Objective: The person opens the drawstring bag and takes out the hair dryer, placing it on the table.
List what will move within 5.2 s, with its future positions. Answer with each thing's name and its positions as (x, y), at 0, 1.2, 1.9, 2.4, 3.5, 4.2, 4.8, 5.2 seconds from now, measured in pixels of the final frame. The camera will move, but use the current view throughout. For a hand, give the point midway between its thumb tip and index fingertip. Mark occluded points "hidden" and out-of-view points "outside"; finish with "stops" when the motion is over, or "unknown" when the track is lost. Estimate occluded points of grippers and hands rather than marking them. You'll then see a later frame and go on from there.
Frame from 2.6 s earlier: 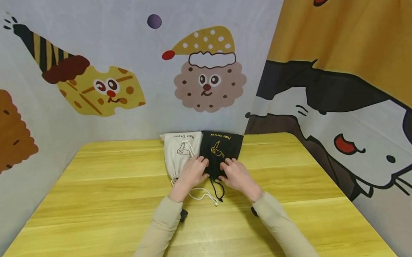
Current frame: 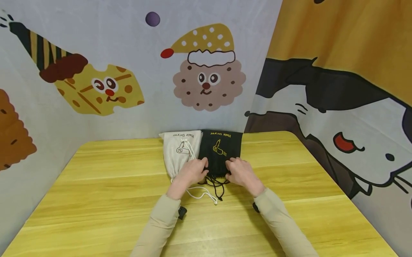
right hand: (231, 174) (234, 172) (239, 171) (243, 170) (242, 169) (247, 168) (251, 171) (236, 176)

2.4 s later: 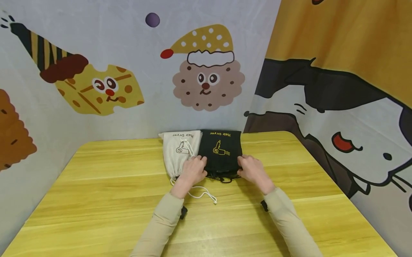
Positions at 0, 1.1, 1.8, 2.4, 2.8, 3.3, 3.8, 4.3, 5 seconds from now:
right hand: (242, 170) (241, 169) (246, 167) (250, 170) (236, 176) (223, 171) (215, 170) stops

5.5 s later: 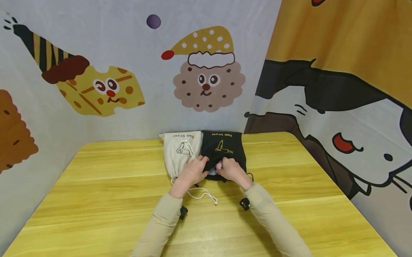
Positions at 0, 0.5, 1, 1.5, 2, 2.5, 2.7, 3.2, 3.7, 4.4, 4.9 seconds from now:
black drawstring bag: (224, 152) (226, 153) (231, 158) (234, 162) stops
pink hair dryer: (219, 166) (225, 168) (241, 171) hidden hidden hidden hidden (259, 170) (260, 170) hidden hidden
left hand: (209, 167) (214, 169) (217, 169) (208, 158) (207, 161) (206, 163) (206, 164) (205, 165) (206, 165) (209, 171) (214, 168)
right hand: (221, 171) (227, 172) (244, 171) (255, 169) (254, 169) (256, 170) (257, 170) (258, 171) (259, 171) (256, 166) (256, 164)

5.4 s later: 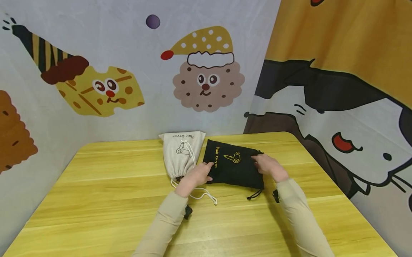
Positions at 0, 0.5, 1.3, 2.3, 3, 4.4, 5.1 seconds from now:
pink hair dryer: hidden hidden hidden (259, 169) (261, 169) (268, 172) (270, 172)
right hand: (254, 161) (255, 163) (258, 167) (261, 171) (264, 171) (271, 174) (269, 174)

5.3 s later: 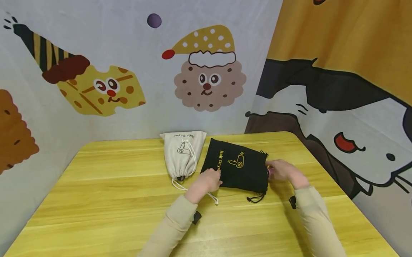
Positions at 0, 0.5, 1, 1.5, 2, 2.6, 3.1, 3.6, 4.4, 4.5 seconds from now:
left hand: (222, 178) (224, 170) (224, 166) unknown
right hand: (270, 174) (267, 170) (268, 172) (266, 172) (266, 171) (269, 172) (273, 174) (274, 173) (282, 178) (287, 177)

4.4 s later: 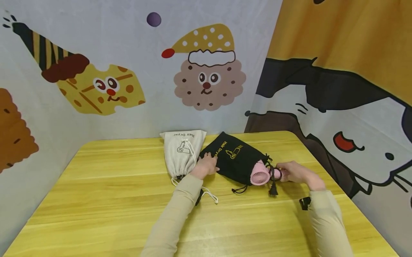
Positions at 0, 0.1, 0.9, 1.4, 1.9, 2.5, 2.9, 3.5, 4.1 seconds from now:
pink hair dryer: (264, 173) (265, 174) (277, 175) (284, 174) (284, 163) (279, 149) stops
left hand: (220, 163) (220, 162) (219, 162) (217, 162) (215, 165) (230, 180) (230, 180) (227, 174) (198, 161)
right hand: (282, 177) (287, 176) (305, 179) (315, 179) (312, 175) (296, 168) (291, 166) (288, 167) (280, 161)

